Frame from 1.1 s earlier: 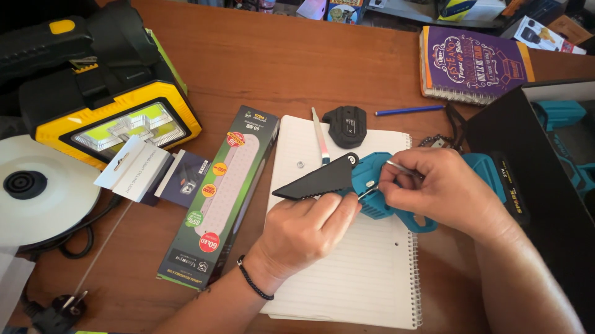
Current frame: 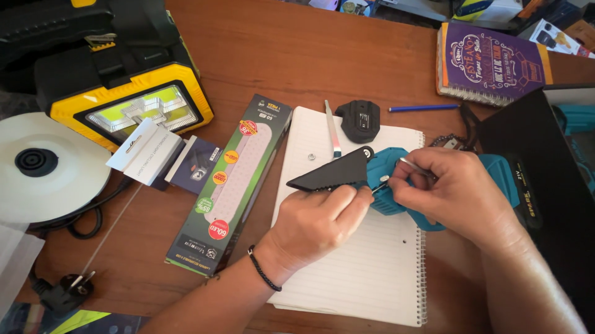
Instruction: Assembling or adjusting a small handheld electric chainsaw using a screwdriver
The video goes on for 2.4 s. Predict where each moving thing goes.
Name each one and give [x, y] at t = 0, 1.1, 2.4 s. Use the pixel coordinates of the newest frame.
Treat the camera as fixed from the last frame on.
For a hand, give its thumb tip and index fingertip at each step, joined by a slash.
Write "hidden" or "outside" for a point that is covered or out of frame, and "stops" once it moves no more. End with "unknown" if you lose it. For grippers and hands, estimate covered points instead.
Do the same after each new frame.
right hand: [396, 184]/[414, 194] [396, 184]/[415, 194] [392, 188]/[400, 197]

